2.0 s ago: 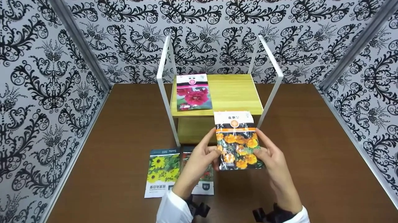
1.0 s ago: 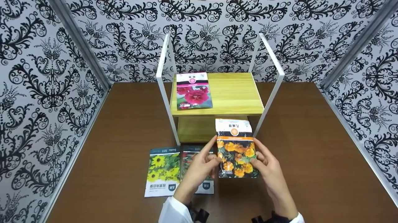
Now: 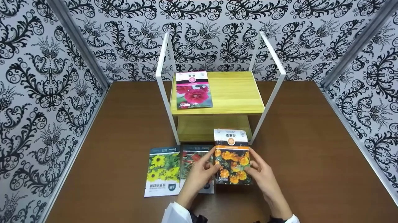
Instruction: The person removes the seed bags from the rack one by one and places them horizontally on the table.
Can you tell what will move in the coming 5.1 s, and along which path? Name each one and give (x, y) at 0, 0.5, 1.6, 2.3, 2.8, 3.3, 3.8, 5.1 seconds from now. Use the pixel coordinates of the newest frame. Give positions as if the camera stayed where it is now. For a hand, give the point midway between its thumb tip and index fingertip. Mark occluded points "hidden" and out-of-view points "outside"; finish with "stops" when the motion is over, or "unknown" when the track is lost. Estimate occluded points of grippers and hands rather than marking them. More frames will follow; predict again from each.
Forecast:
orange marigold seed packet: (233, 157) (232, 161) (231, 165) (231, 166) (231, 167) stops
left hand: (218, 157) (220, 160) (219, 164) (218, 164) (219, 165) (221, 167) stops
right hand: (247, 159) (247, 162) (244, 167) stops

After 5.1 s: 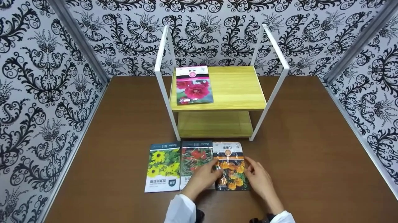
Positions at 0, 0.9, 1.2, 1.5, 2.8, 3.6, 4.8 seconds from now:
left hand: (221, 165) (211, 155) (206, 148) (197, 138) (184, 116) (182, 107) (181, 107)
right hand: (247, 165) (248, 158) (248, 148) (247, 139) (229, 112) (216, 101) (210, 101)

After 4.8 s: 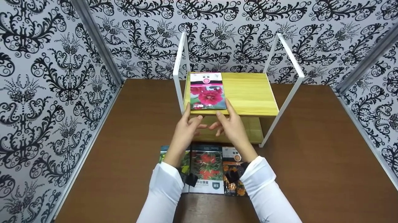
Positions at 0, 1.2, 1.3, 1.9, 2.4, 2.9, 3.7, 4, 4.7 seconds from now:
pink hollyhock seed packet: (208, 91) (211, 103) (211, 103) (212, 113) (215, 119) (224, 126) (235, 138) (239, 141) (251, 148)
left hand: (195, 110) (194, 118) (194, 118) (197, 123) (201, 127) (207, 135) (218, 145) (222, 150) (232, 160)
right hand: (223, 106) (229, 116) (229, 117) (231, 126) (235, 128) (243, 132) (256, 142) (261, 146) (272, 155)

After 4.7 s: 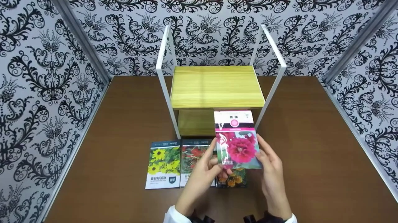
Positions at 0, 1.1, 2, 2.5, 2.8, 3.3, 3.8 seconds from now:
pink hollyhock seed packet: (238, 139) (253, 155) (261, 161) stops
left hand: (220, 152) (238, 168) (251, 171) stops
right hand: (259, 145) (271, 162) (279, 170) stops

